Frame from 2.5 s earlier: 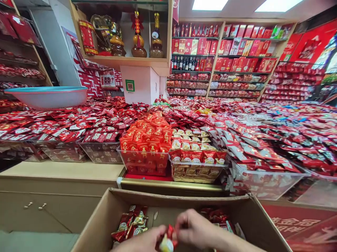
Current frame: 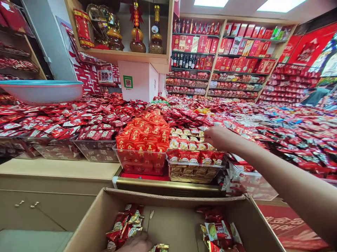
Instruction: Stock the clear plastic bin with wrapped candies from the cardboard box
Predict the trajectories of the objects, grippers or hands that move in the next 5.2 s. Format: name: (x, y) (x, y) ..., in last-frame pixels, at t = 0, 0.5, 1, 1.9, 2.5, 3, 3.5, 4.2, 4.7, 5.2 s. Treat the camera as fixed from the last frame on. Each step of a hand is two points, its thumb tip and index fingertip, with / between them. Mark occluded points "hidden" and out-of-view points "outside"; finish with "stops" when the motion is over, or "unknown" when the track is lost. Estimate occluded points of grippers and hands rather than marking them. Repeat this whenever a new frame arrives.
red and gold wrapped candy: hidden hidden (167, 237) (171, 222) (166, 233) (182, 138) (175, 143) hidden hidden hidden

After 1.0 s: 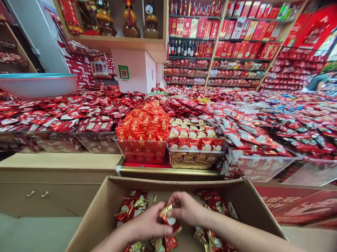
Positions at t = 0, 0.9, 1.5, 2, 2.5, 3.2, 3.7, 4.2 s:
red and gold wrapped candy: (170, 218) (173, 204) (168, 214) (181, 127) (175, 132) hidden hidden hidden
right hand: (167, 221)/(168, 212) (175, 192)/(171, 192) (176, 215)/(173, 200) (179, 127)/(184, 128) (177, 134)/(181, 135) (174, 133)/(173, 131) unknown

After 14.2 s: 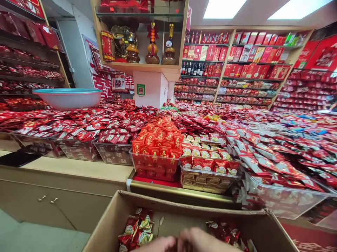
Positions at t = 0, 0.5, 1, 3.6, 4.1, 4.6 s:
red and gold wrapped candy: hidden (180, 243) (172, 233) hidden hidden hidden
right hand: outside/(182, 251) (182, 230)/(182, 220) outside/(184, 242) unknown

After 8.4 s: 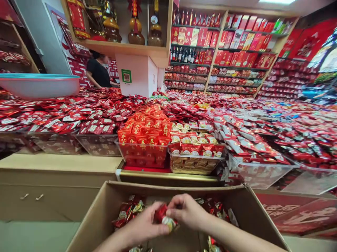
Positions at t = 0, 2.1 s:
right hand: (165, 218)/(167, 220) (202, 127)/(198, 129)

